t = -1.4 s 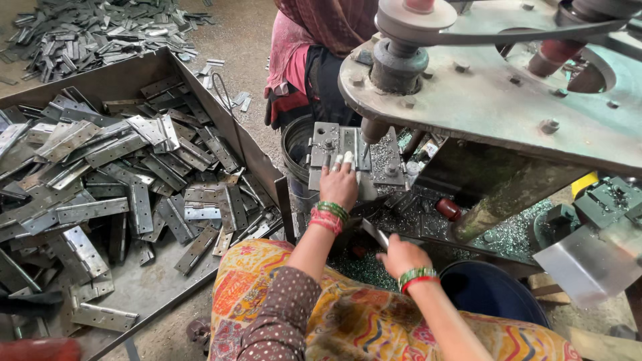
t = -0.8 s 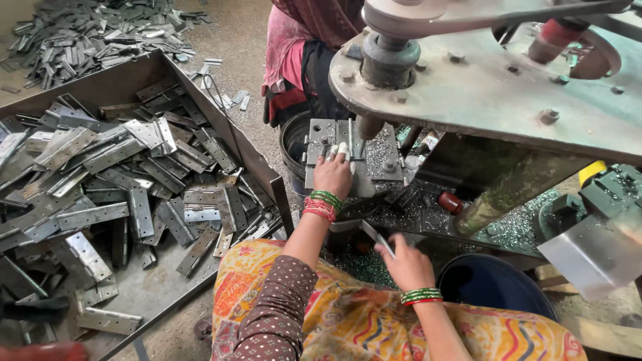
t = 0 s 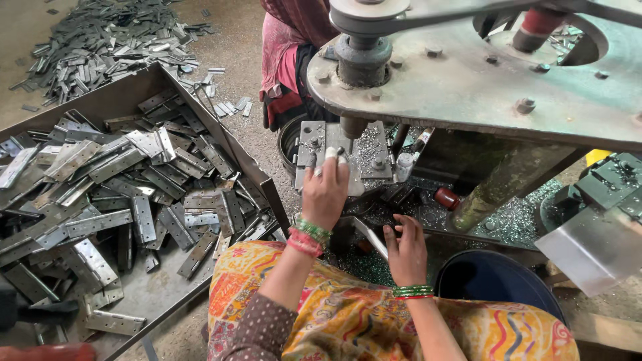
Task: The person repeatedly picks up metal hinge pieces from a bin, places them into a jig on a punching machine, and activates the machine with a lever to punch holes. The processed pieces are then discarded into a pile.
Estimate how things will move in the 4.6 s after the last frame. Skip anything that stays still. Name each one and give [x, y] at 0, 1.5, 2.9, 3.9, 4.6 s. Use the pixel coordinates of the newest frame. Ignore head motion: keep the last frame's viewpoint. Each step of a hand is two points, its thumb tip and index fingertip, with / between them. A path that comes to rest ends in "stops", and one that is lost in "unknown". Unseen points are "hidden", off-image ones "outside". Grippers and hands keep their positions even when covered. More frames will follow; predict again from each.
steel hinge: [339, 144] [344, 165] [340, 146] [342, 135] [342, 135]
left hand: [341, 174]/[337, 169] [339, 186]/[335, 175] [341, 180]/[339, 176] [225, 211]/[210, 208] [233, 212]/[212, 211]
right hand: [386, 227]/[397, 215] [376, 270]/[387, 264] [367, 264]/[383, 255] [379, 234]/[386, 233] [378, 236]/[384, 236]

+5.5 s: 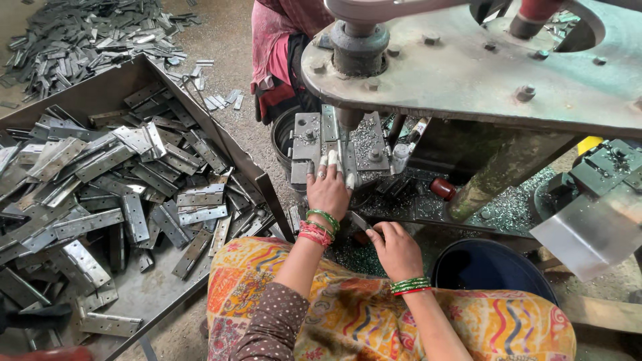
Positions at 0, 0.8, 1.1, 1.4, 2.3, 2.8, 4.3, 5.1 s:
bent metal lever handle: [360, 222] [364, 233] [364, 233] [361, 237] [366, 235] [370, 232] [368, 227] [367, 234]
steel hinge: [339, 160] [338, 146] [336, 146] [334, 139] [336, 131] [348, 186] [339, 153] [340, 134]
left hand: [348, 187]/[337, 172] [339, 171]/[334, 164] [339, 175]/[333, 165] [338, 167]/[335, 163] [335, 157]/[334, 154] [341, 202]/[343, 193] [340, 178]/[336, 167] [343, 161]/[341, 156]
right hand: [369, 231]/[377, 229] [368, 255]/[382, 251] [366, 255]/[381, 247] [364, 259]/[380, 252] [366, 252]/[383, 251] [389, 220]/[396, 215] [369, 247]/[388, 244] [371, 251]/[387, 253]

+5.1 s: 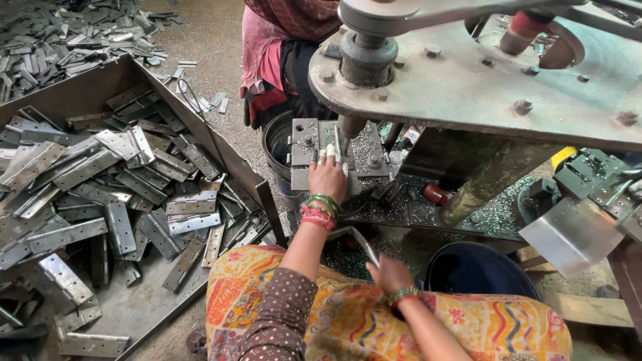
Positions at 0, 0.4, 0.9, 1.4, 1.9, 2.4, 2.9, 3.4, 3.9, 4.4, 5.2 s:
tarnished steel hinge: hidden hidden hidden hidden [198, 193] [206, 205] [333, 185] [334, 176] [336, 178] [335, 174] [336, 151]
steel hinge with one rusty leaf: [193, 214] [193, 214] [193, 214] [181, 211] [188, 223] [194, 236] [201, 248] stops
left hand: [339, 171]/[336, 166] [335, 180]/[331, 176] [332, 183]/[330, 184] [189, 205]/[192, 197] [195, 197]/[201, 189] [211, 216]/[212, 206] [326, 210]/[316, 186] [340, 201]/[331, 191] [339, 202]/[331, 189] [334, 194]/[331, 185] [340, 182]/[337, 176]

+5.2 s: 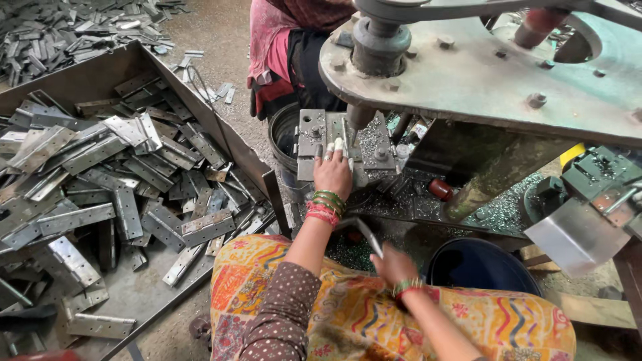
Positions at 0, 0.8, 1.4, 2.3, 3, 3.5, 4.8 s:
bent metal lever handle: [367, 234] [367, 235] [366, 234] [372, 226] [375, 223] [376, 224] [370, 232]
tarnished steel hinge: [343, 136] [337, 132] [338, 126] [338, 134] [360, 186] [328, 159] [339, 144]
left hand: [347, 168]/[343, 162] [337, 157]/[337, 157] [338, 154]/[336, 153] [336, 162]/[333, 157] [350, 197]/[350, 189] [328, 182]/[321, 168] [344, 175]/[339, 170]
right hand: [372, 257]/[385, 254] [370, 255]/[384, 255] [367, 253]/[381, 253] [371, 238]/[378, 241] [375, 231]/[386, 240] [373, 232]/[385, 241] [371, 257]/[387, 258]

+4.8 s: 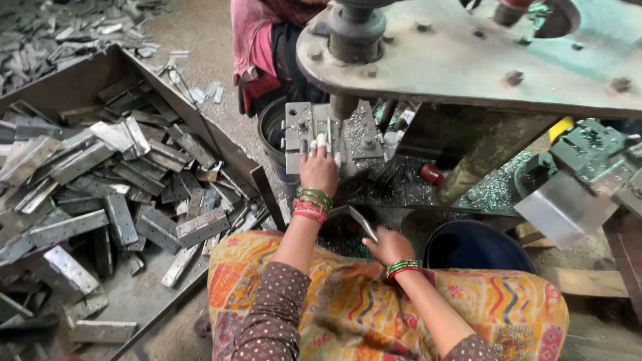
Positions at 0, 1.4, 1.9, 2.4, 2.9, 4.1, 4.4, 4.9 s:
bent metal lever handle: [361, 222] [360, 219] [361, 235] [382, 202] [382, 202] [382, 202] [365, 199] [360, 225]
tarnished steel hinge: [327, 136] [328, 129] [325, 130] [321, 121] stops
steel hinge with one rusty leaf: [202, 228] [202, 228] [202, 228] [202, 228] [202, 228] [204, 226] [195, 223] [206, 183]
left hand: [334, 167]/[329, 162] [329, 161]/[327, 158] [331, 159]/[328, 158] [320, 181]/[318, 166] [314, 182]/[311, 168] [179, 234]/[175, 221] [177, 240]/[175, 234] [189, 205]/[193, 192]
right hand: [365, 247]/[381, 247] [363, 237]/[379, 234] [362, 251]/[375, 247] [587, 270]/[542, 279] [569, 308]/[546, 315] [382, 183]/[385, 178] [377, 208]/[373, 200] [365, 244]/[371, 232]

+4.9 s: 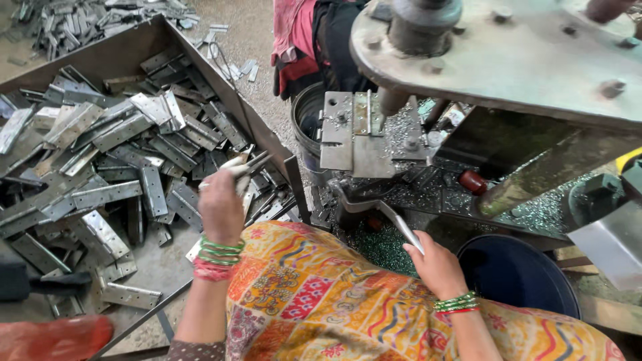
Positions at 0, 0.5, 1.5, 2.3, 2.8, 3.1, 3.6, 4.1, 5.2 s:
steel hinge with one rusty leaf: [249, 165] [367, 146] [373, 150] [371, 154] [371, 149] [373, 150] [371, 138] [369, 132] [365, 122]
left hand: [232, 188]/[238, 175] [374, 166]/[377, 151] [381, 177]/[382, 165] [370, 179]/[365, 165] [371, 175]/[366, 164] [370, 175]/[365, 165] [370, 163]/[366, 156] [369, 163]/[366, 155] [364, 148]/[362, 145]
right hand: [407, 245]/[414, 234] [407, 240]/[415, 228] [408, 238]/[416, 225] [408, 244]/[419, 240] [407, 254]/[419, 251] [415, 247]/[419, 247] [420, 237]/[423, 239] [415, 242]/[421, 239] [406, 250]/[419, 235]

